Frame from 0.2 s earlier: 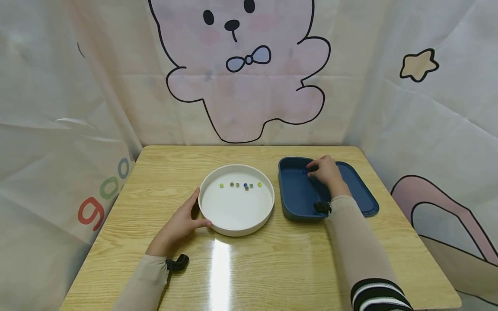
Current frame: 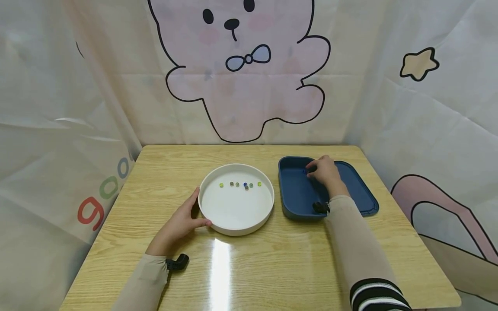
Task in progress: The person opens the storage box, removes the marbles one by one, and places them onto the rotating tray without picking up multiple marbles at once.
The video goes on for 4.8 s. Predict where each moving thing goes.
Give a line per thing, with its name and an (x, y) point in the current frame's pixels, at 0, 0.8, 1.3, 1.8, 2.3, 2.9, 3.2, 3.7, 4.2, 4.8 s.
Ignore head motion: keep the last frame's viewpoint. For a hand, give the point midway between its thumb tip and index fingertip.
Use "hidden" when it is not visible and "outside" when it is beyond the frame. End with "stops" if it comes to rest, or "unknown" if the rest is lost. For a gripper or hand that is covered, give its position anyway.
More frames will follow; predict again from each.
orange-brown glass marble: hidden (306, 177) (300, 163) (291, 152) (270, 150) (241, 156) (234, 160) (224, 172) (210, 189) (210, 189)
right hand: (312, 172) (312, 177) (309, 164) (298, 152) (281, 151) (257, 157) (250, 161) (240, 170) (235, 174) (258, 156)

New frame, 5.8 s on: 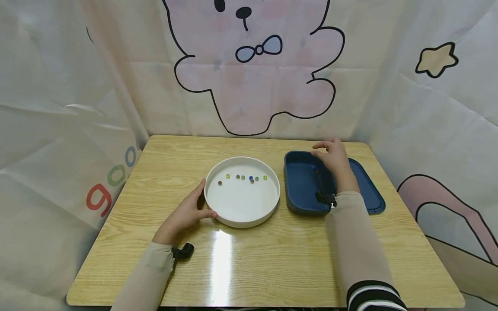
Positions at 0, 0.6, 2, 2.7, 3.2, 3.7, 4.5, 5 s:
red glass marble: hidden hidden (316, 170) (315, 153) (304, 144) (288, 145) (249, 154) (235, 159)
right hand: (317, 150) (319, 163) (321, 175) (319, 154) (307, 144) (291, 144) (255, 152) (242, 156)

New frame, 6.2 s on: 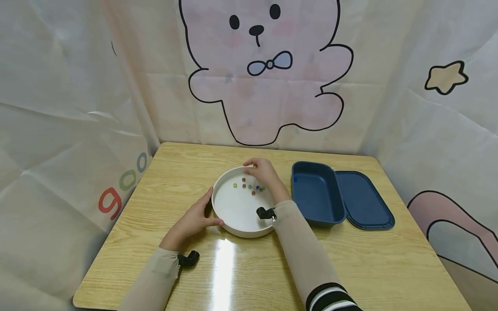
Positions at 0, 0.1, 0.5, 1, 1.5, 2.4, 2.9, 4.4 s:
blue glass marble: hidden hidden hidden hidden hidden (299, 176) (297, 178) (272, 158)
right hand: (246, 168) (246, 166) (258, 157) (286, 152) (306, 158) (302, 178) (299, 179) (273, 160)

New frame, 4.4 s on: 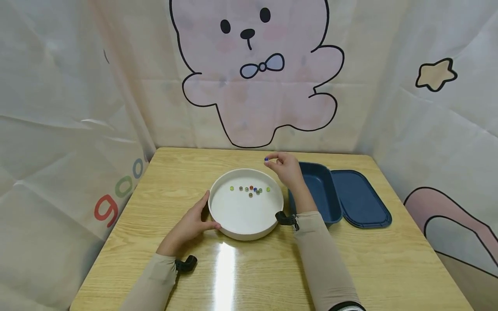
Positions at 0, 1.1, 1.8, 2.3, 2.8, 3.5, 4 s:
blue glass marble: (266, 160) (244, 178) (237, 193) stops
right hand: (268, 161) (247, 179) (244, 176) (250, 170) (260, 177) (278, 191) (294, 203)

